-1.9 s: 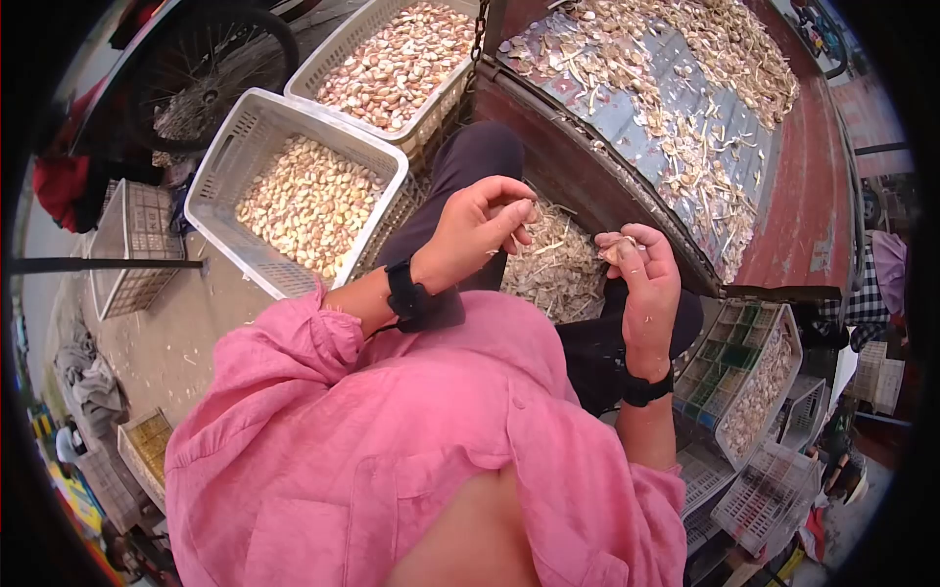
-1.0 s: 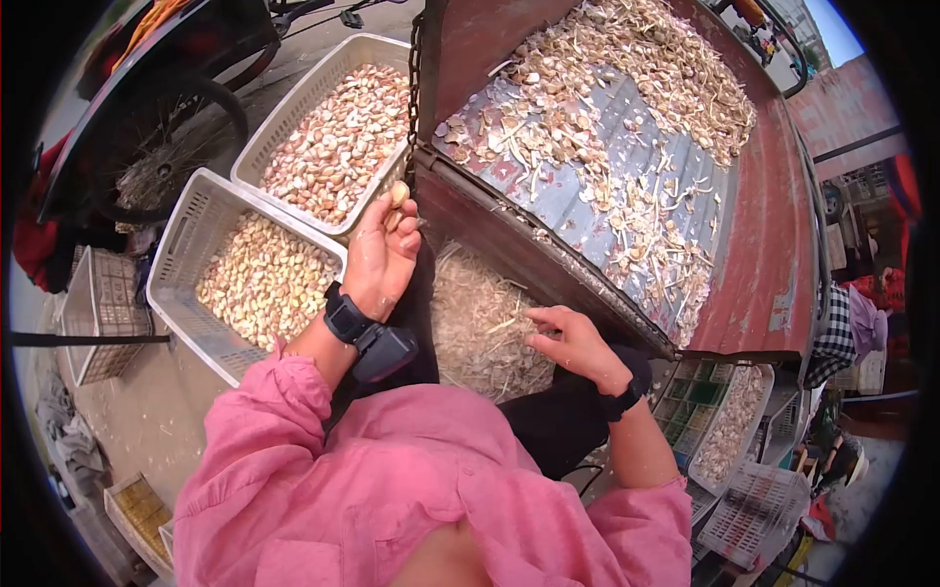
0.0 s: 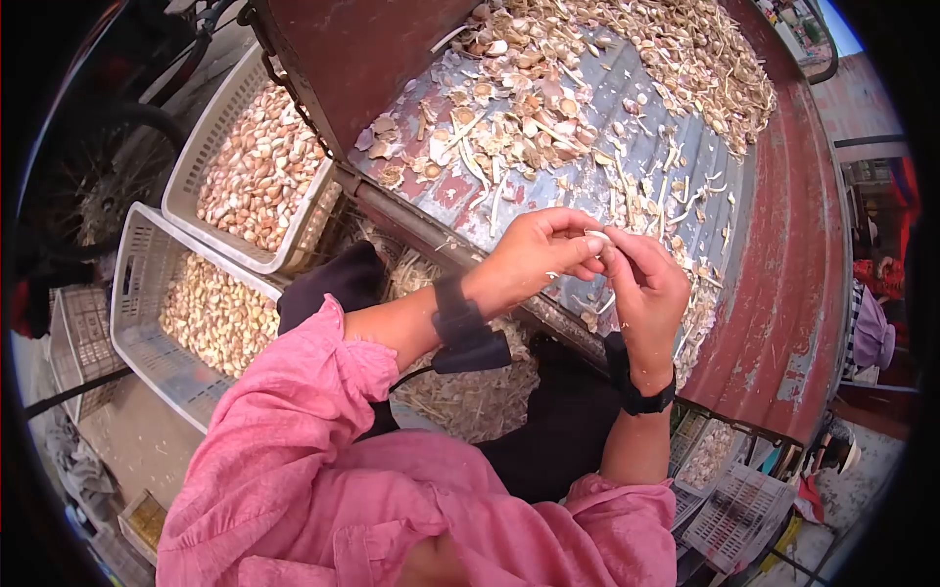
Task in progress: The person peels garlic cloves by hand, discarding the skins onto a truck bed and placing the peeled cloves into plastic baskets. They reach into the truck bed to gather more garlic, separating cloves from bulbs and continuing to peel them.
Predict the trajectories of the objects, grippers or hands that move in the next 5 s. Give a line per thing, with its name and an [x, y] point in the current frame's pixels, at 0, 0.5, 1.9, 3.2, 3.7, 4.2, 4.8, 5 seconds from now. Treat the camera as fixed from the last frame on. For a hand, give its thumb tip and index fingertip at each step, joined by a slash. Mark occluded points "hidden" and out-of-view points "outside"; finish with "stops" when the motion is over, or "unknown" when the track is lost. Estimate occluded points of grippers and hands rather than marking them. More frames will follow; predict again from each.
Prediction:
pinkish garlic clove: [596, 238] [697, 464] [563, 212] [525, 179] [523, 187] [532, 194] [537, 201] [536, 201]
small beige garlic clove: hidden hidden hidden hidden hidden [614, 184] [592, 197] [606, 198]
left hand: [598, 239]/[606, 234] [667, 470]/[699, 451] [555, 187]/[577, 196] [529, 156]/[545, 161] [523, 163]/[543, 169] [534, 172]/[554, 178] [539, 175]/[562, 184] [540, 177]/[560, 183]
right hand: [616, 250]/[616, 230] [647, 130]/[643, 123] [669, 323]/[703, 317] [632, 119]/[628, 113] [618, 139]/[611, 126] [621, 184]/[613, 175] [597, 203]/[602, 180] [606, 212]/[607, 185]

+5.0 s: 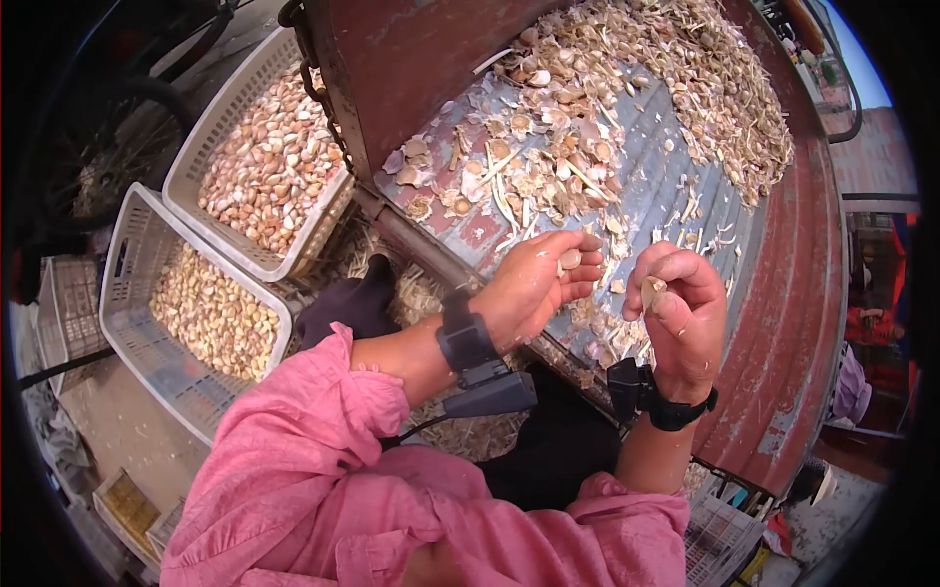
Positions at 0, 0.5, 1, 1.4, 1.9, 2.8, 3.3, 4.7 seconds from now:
small beige garlic clove: [652, 291] [605, 290] [569, 289] hidden hidden hidden hidden hidden
white garlic clove: hidden hidden hidden [612, 184] [599, 202] [564, 248] [568, 255] [565, 260]
tan garlic clove: hidden hidden hidden hidden hidden [602, 205] [650, 272] [559, 285]
left hand: [577, 236]/[595, 244] [578, 241]/[596, 251] [574, 219]/[613, 238] [558, 214]/[576, 222] [568, 227]/[583, 237] [567, 222]/[584, 228] [571, 231]/[587, 239] [568, 230]/[591, 240]
right hand: [650, 304]/[655, 277] outside [606, 294]/[613, 270] [613, 189]/[612, 174] outside [601, 208]/[601, 193] [657, 275]/[650, 251] [637, 216]/[629, 202]

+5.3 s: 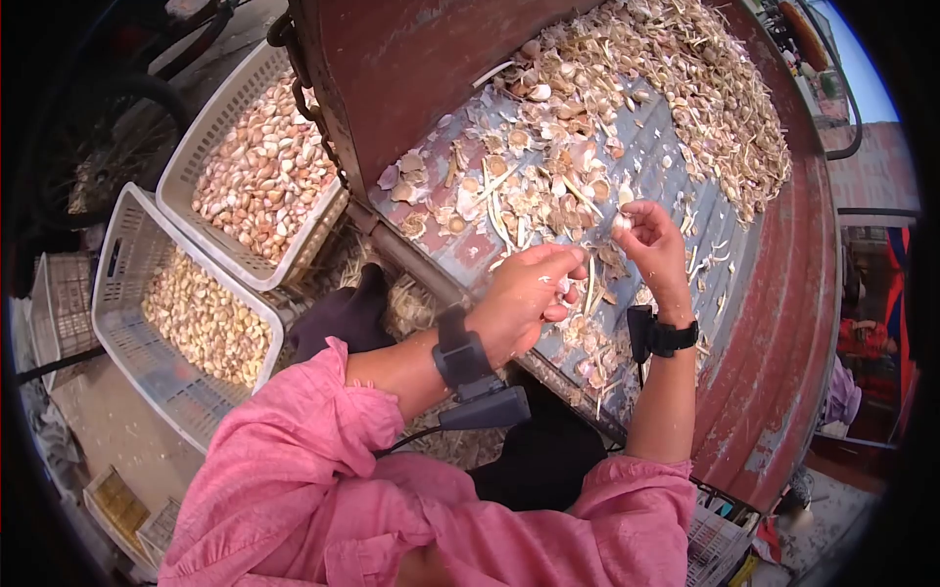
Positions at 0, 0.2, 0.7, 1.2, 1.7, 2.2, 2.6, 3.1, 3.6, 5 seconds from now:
small papery garlic piece: [623, 222] [606, 280] [624, 309] [715, 483] [730, 411] [735, 358] [719, 341] hidden hidden hidden
plump cream garlic clove: [626, 194] [626, 194] [626, 194] [626, 194] [626, 194] [626, 194] [626, 194] [610, 256] [605, 297] hidden
left hand: [578, 253]/[586, 257] [605, 282]/[600, 279] [612, 320]/[611, 311] [626, 312]/[639, 307] [647, 390]/[662, 378] [652, 586]/[677, 576] outside/[648, 580] [551, 263]/[570, 277] [601, 295]/[602, 292] [331, 222]/[362, 215]
right hand: [616, 234]/[623, 214] [602, 290]/[615, 262] [624, 325]/[631, 292] [695, 468]/[725, 454] [719, 572]/[736, 564] [725, 371]/[741, 346] [712, 357]/[725, 330] [621, 270]/[623, 250] [623, 308]/[618, 283] [583, 225]/[581, 203]

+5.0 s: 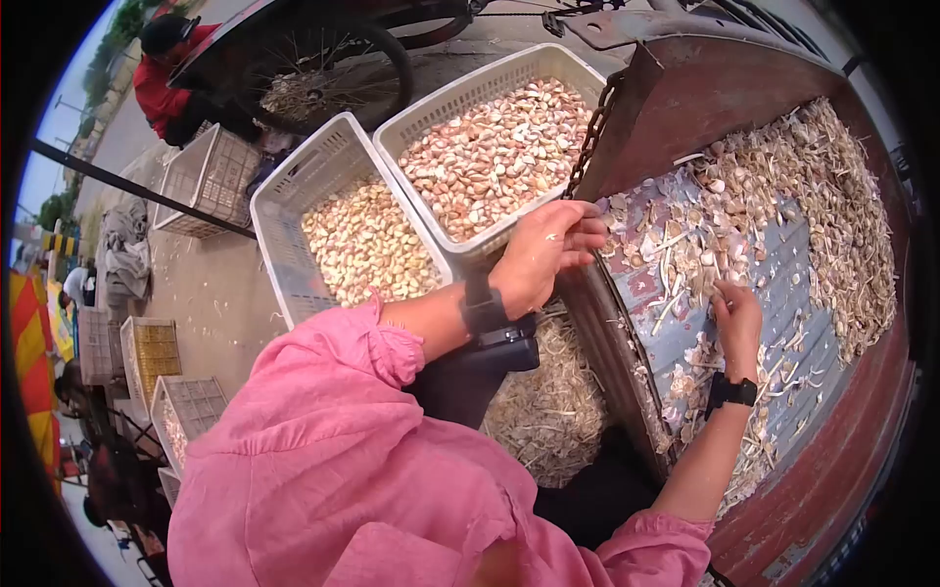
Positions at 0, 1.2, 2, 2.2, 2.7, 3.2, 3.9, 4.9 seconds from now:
slender cream garlic clove: hidden hidden [721, 339] [723, 341] [729, 347] [701, 300] [709, 328] [703, 339]
large pinkish garlic clove: hidden hidden hidden hidden hidden [741, 266] [783, 386] [710, 349]
left hand: [576, 207]/[595, 214] [745, 539]/[773, 543] [747, 331]/[747, 330] [744, 341]/[744, 347] [736, 334]/[745, 351] [713, 283]/[719, 284] [721, 311]/[726, 320] [728, 306]/[742, 327]
right hand: [722, 298]/[725, 280] [750, 320]/[752, 307] [750, 348]/[741, 337] [748, 348]/[748, 348] [770, 349]/[752, 358] [738, 268]/[743, 264] [768, 394]/[793, 374] [748, 338]/[757, 317]

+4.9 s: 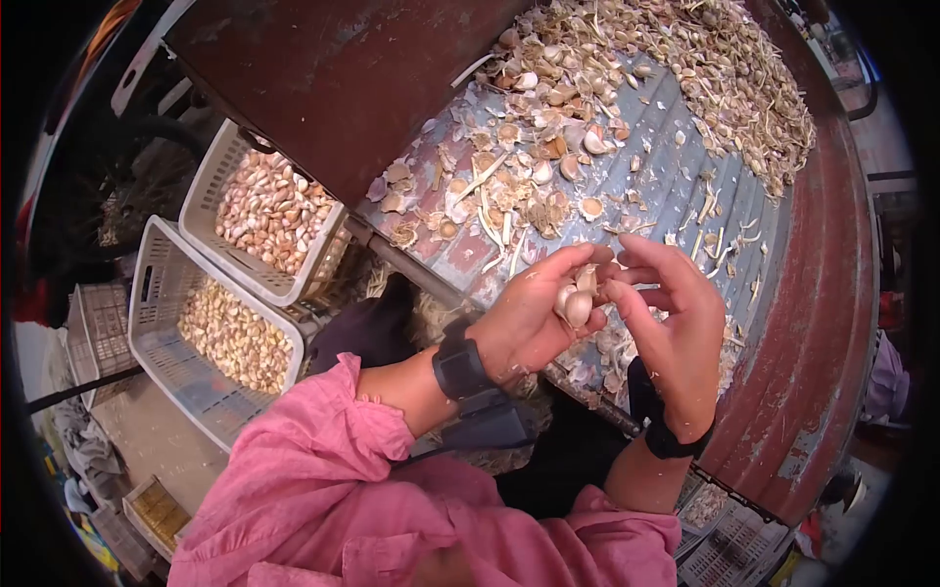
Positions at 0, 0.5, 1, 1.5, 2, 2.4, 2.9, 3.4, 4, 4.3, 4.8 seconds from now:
slender cream garlic clove: [564, 299] [552, 256] [548, 245] [562, 256] [568, 260] [581, 254] [552, 241] [565, 255] [557, 249] [553, 247] [546, 243]
large pinkish garlic clove: [579, 308] [557, 287] [549, 276] [562, 288] [567, 293] [559, 283] [555, 270] [566, 285] [562, 291] [557, 284] [548, 273]
brownish garlic clove: hidden hidden [631, 140] [655, 229] [622, 256] [581, 288] hidden hidden hidden hidden hidden
yellowish garlic clove: hidden hidden hidden hidden hidden hidden [608, 158] [643, 189] [594, 234] [219, 382] hidden
left hand: [583, 241]/[616, 258] [548, 226]/[574, 229] [542, 217]/[565, 225] [556, 230]/[582, 239] [562, 232]/[587, 242] [567, 216]/[604, 224] [543, 210]/[566, 222] [552, 220]/[588, 231] [574, 222]/[594, 234] [532, 234]/[570, 234] [541, 217]/[564, 220]
right hand: [623, 284]/[629, 247] [636, 184]/[634, 172] [627, 141]/[620, 129] [657, 229]/[641, 202] outside [605, 316]/[606, 272] [614, 162]/[613, 156] [654, 189]/[632, 182] [596, 244]/[595, 219] [424, 330]/[424, 210] [602, 155]/[599, 140]

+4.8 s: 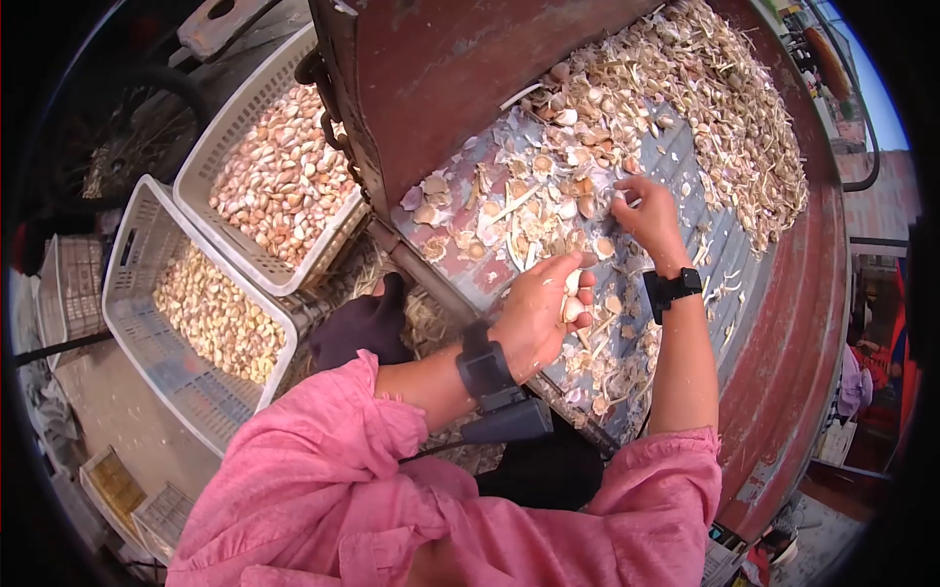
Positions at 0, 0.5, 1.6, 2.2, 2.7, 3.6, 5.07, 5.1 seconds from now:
slender cream garlic clove: [573, 280] [586, 295] hidden [613, 308] hidden hidden hidden hidden
large pinkish garlic clove: [571, 308] [581, 320] [589, 340] [603, 337] [576, 305] [593, 322] [611, 334] [611, 335]
white garlic clove: [623, 197] [676, 274] hidden [696, 408] [575, 279] [593, 297] hidden hidden
left hand: [574, 257]/[591, 262] [587, 268]/[602, 276] [615, 292]/[621, 304] [607, 268]/[640, 290] [573, 248]/[589, 263] [591, 268]/[610, 279] [630, 295]/[638, 296] [633, 297]/[640, 299]
right hand: [623, 201]/[622, 186] [690, 272]/[675, 244] outside [695, 410]/[716, 393] [610, 210]/[609, 199] outside [654, 310]/[669, 292] [651, 310]/[666, 293]

